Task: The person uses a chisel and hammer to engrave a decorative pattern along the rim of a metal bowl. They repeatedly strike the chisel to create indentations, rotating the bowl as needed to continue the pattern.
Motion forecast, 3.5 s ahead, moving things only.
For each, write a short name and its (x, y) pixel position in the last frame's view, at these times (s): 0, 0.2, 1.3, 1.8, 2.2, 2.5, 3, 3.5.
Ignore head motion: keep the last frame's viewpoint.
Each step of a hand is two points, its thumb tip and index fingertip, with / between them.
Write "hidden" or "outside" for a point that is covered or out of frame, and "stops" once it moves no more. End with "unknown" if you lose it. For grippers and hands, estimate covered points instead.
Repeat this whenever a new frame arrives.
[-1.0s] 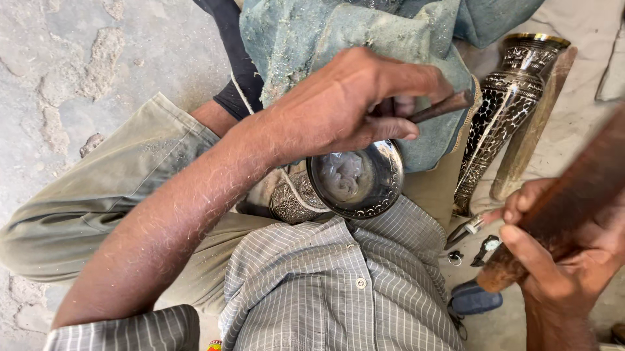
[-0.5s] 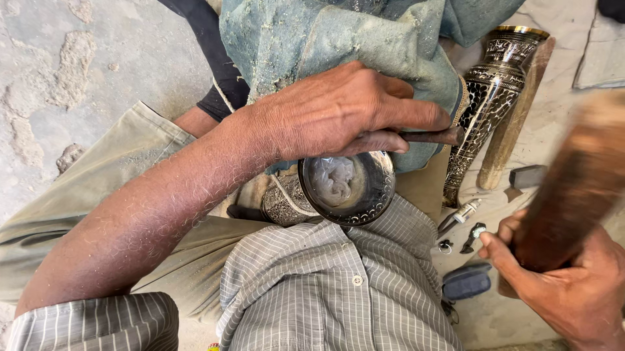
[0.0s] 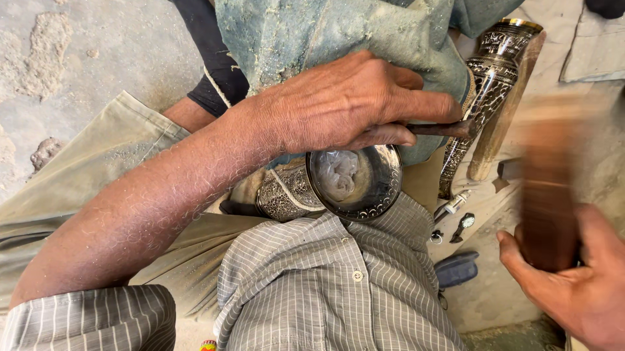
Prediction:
dark metal chisel: (430, 130) (427, 131) (426, 139) (428, 141) (427, 142) (428, 142) (427, 143) (411, 85)
brown wooden mallet stick: (552, 185) (524, 191) (535, 200) (549, 203) (557, 265) (558, 268) (548, 258) (478, 182)
left hand: (411, 151)/(457, 112) (415, 154)/(459, 114) (404, 155)/(460, 121) (399, 154)/(458, 126) (405, 158)/(463, 128) (410, 157)/(469, 126) (402, 155)/(456, 129) (391, 118)/(405, 76)
right hand: (499, 247)/(527, 224) (499, 246)/(530, 223) (494, 241)/(527, 229) (490, 238)/(513, 230) (501, 240)/(523, 233) (512, 237)/(536, 236) (498, 241)/(507, 245) (454, 211)/(464, 189)

